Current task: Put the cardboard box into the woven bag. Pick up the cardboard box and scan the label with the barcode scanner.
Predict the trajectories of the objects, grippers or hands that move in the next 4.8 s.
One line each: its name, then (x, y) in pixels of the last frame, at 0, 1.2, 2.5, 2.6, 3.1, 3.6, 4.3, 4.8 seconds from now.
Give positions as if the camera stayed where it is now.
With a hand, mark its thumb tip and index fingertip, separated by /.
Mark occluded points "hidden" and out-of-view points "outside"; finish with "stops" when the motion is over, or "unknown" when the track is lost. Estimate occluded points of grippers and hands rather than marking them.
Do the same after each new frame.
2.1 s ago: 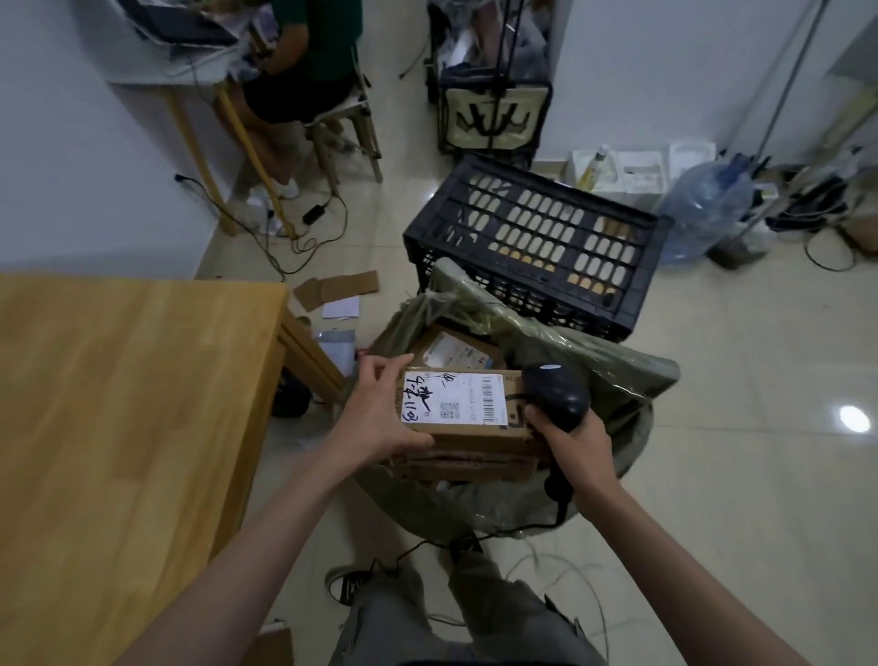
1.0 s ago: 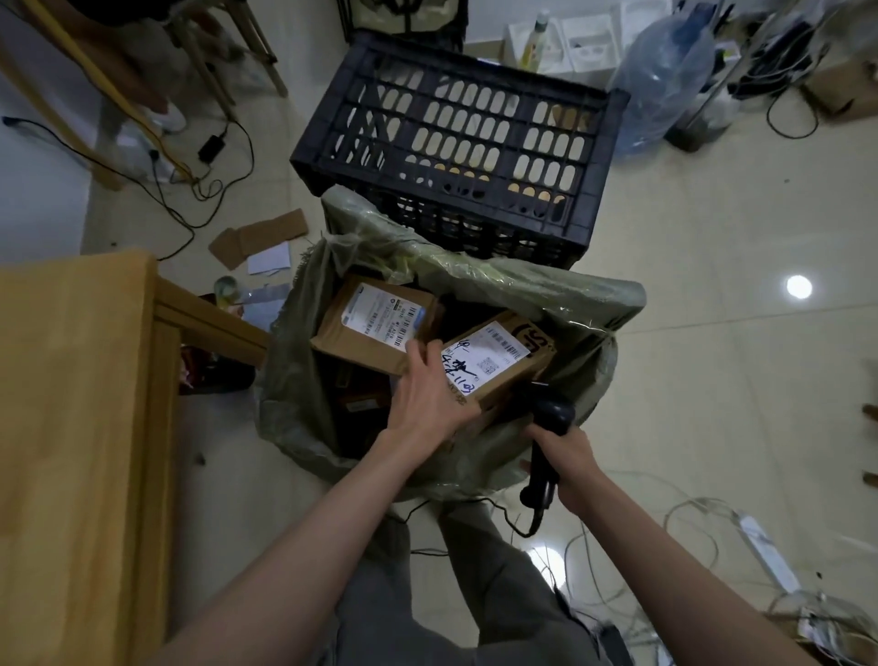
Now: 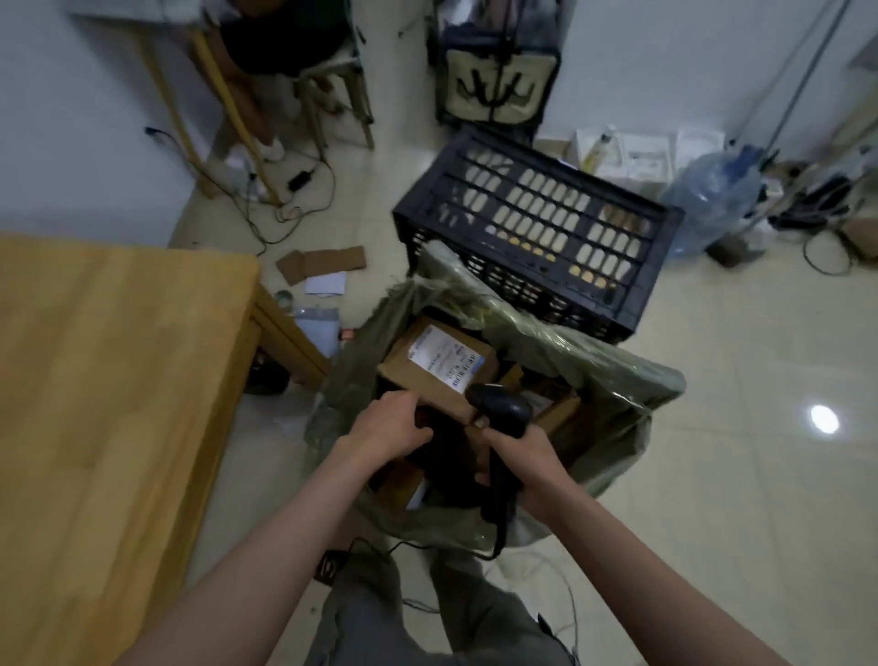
black corded barcode scanner: (502, 437) outside outside outside outside outside outside outside
left hand: (432, 429)/(422, 402) outside outside outside outside outside outside outside
right hand: (477, 439)/(480, 428) outside outside outside outside outside outside outside

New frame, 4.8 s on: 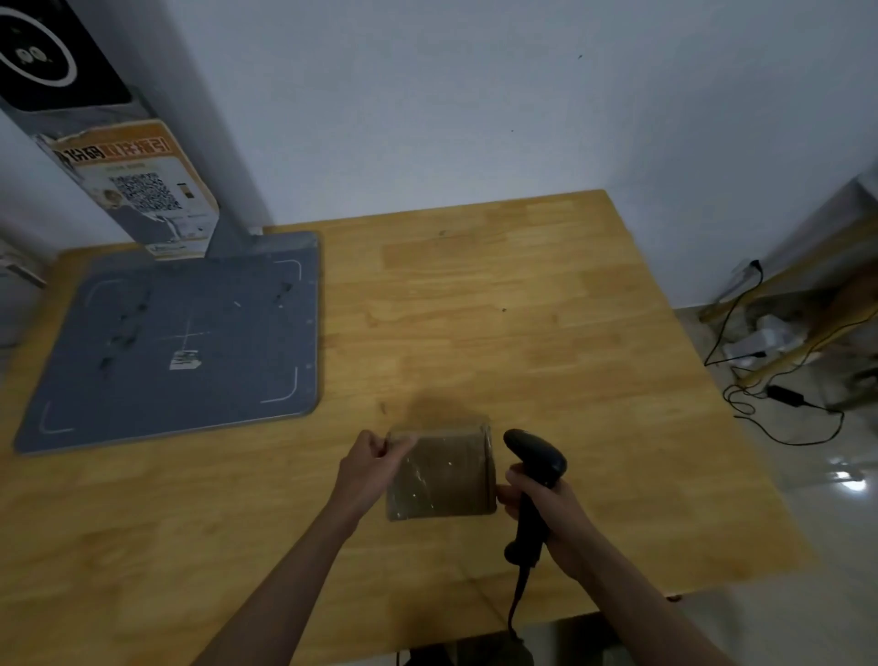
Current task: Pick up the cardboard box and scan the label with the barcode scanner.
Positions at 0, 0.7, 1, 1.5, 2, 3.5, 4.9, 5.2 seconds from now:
small taped cardboard box: (440, 472) (453, 458) (455, 472) (462, 459) (438, 407) (593, 438) outside outside
black corded barcode scanner: (534, 488) (552, 476) (543, 505) (553, 468) (517, 436) (718, 537) outside outside
left hand: (413, 432)/(391, 455) (421, 486)/(406, 455) (429, 517)/(411, 450) (424, 511)/(432, 414) (395, 451)/(407, 351) (566, 487)/(557, 361) outside outside
right hand: (507, 478)/(506, 480) (525, 467)/(527, 460) (512, 498)/(516, 485) (538, 490)/(543, 471) (546, 455)/(521, 428) (675, 512)/(686, 497) outside outside

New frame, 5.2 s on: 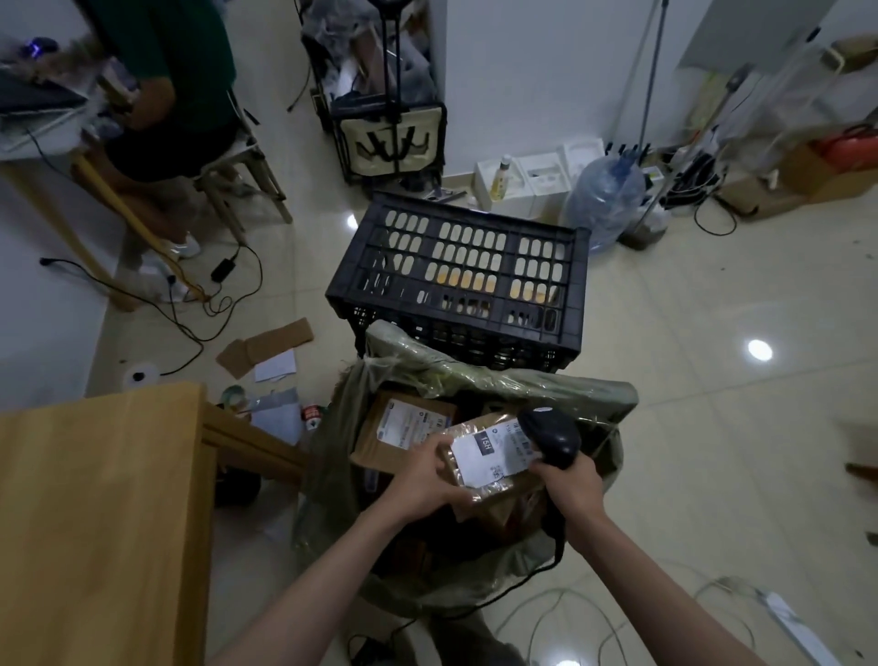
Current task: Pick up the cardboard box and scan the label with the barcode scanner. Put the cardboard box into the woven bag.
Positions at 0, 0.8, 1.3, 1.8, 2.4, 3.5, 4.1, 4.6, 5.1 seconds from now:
black corded barcode scanner: (553, 456) (544, 471) (518, 473) (538, 461) (248, 484) outside outside hidden hidden
left hand: (470, 504)/(457, 444) (478, 505)/(456, 443) (471, 501)/(452, 491) (477, 492)/(463, 452) (166, 596)/(132, 544) outside outside outside outside
right hand: (536, 463)/(543, 455) (521, 485)/(524, 466) (507, 497)/(505, 475) (517, 479)/(517, 462) (234, 517)/(235, 518) outside outside unknown

